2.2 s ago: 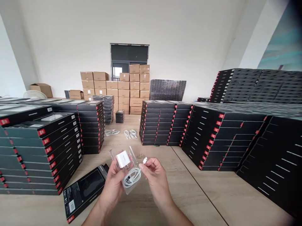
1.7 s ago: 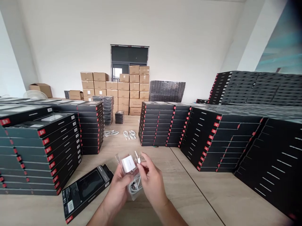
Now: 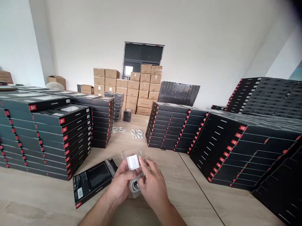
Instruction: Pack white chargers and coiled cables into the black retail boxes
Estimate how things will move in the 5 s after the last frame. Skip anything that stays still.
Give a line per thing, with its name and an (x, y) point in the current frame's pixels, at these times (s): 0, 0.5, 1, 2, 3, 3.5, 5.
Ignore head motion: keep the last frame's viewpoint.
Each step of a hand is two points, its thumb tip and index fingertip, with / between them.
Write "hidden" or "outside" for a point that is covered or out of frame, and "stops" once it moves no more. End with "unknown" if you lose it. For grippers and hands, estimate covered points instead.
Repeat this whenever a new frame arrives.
coiled white cable: (135, 185) (135, 184) (134, 186) (136, 176) (139, 187) (136, 188) (134, 189)
left hand: (138, 174)/(136, 156) (137, 173)/(134, 155) (131, 178)/(139, 167) (133, 171)/(132, 156) (138, 178)/(139, 162) (135, 179)/(137, 164) (134, 179)/(136, 165)
right hand: (146, 178)/(139, 157) (147, 176)/(141, 158) (145, 180)/(140, 155) (147, 164)/(149, 160) (147, 170)/(140, 159) (144, 171)/(137, 162) (145, 176)/(138, 164)

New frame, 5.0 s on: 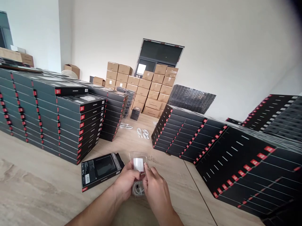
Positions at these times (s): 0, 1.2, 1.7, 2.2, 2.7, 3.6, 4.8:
clear plastic tray with white charger: (138, 173) (137, 173) (138, 174) (143, 178) (139, 172) (148, 188) (150, 162)
coiled white cable: (138, 188) (138, 186) (140, 186) (143, 192) (139, 185) (143, 200) (142, 163)
black retail box with window: (101, 169) (101, 169) (101, 169) (101, 169) (101, 169) (101, 169) (119, 166)
left hand: (140, 178)/(144, 165) (139, 176)/(140, 162) (139, 178)/(141, 161) (140, 181)/(147, 162) (138, 175)/(141, 158) (141, 172)/(138, 156) (130, 173)/(136, 149)
right hand: (150, 177)/(144, 164) (148, 178)/(143, 158) (147, 174)/(143, 158) (164, 165)/(158, 155) (149, 191)/(145, 165) (161, 171)/(155, 163) (169, 166)/(168, 154)

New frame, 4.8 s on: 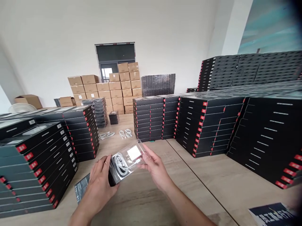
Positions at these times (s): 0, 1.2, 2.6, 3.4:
clear plastic tray with white charger: (128, 159) (133, 164) (132, 179) hidden
coiled white cable: (120, 164) (140, 169) (139, 177) hidden
black retail box with window: (93, 182) (132, 178) (130, 179) (60, 126)
left hand: (116, 180)/(113, 154) (133, 178)/(115, 155) (121, 171)/(127, 166) (78, 148)/(77, 117)
right hand: (144, 154)/(143, 143) (146, 151)/(141, 154) (139, 164)/(137, 165) (141, 160)/(138, 161)

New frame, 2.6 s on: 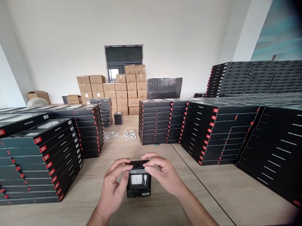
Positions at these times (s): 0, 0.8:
black retail box with window: (139, 181) (81, 124)
left hand: (127, 171)/(133, 168) (89, 145)/(89, 116)

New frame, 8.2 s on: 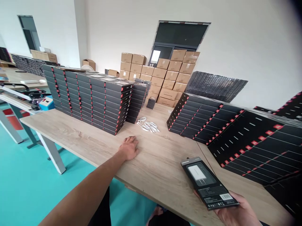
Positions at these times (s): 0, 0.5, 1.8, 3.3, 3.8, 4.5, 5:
black retail box with window: (208, 182) (209, 186) (160, 131) (150, 141) (132, 138) stops
clear plastic tray with white charger: (201, 176) (202, 180) hidden (164, 144) (166, 155) (166, 158) (166, 158)
coiled white cable: hidden hidden hidden (163, 126) (163, 126) (160, 123) (173, 138)
left hand: (138, 150)/(138, 143) (140, 151)/(139, 143) (166, 139)/(158, 120) (159, 145)/(167, 133) (158, 145)/(158, 132) (164, 135)/(163, 139) (170, 136)/(172, 138)
right hand: (221, 189)/(212, 183) (224, 192)/(212, 186) (172, 146)/(170, 137) (165, 145)/(167, 144) (175, 145)/(173, 148) (162, 124)/(160, 126) (177, 139)/(173, 137)

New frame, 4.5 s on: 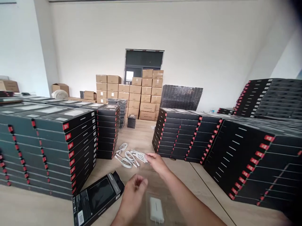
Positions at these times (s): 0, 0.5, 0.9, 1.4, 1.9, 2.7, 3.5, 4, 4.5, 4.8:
clear plastic tray with white charger: (157, 215) (157, 215) (157, 215) (157, 215) (157, 215) (157, 215) (157, 215) (161, 211) (157, 181) (152, 177)
coiled white cable: (140, 156) (160, 192) (169, 203) (163, 192) (170, 202) (166, 196) (189, 203) (190, 197) (173, 198) (166, 194)
left hand: (147, 178)/(147, 184) (155, 184)/(159, 181) (166, 197)/(167, 192) (159, 189)/(157, 185) (160, 192)/(161, 207) (160, 189)/(159, 199) (159, 194)/(154, 201) (158, 215)/(152, 218) (162, 192)/(154, 181) (156, 187)/(148, 177)
right hand: (143, 155)/(142, 157) (166, 184)/(160, 178) (172, 185)/(168, 185) (175, 183)/(172, 183) (171, 186)/(169, 168) (166, 184)/(164, 192) (182, 179)/(178, 177) (185, 178)/(183, 176) (174, 184)/(167, 170) (167, 186)/(162, 167)

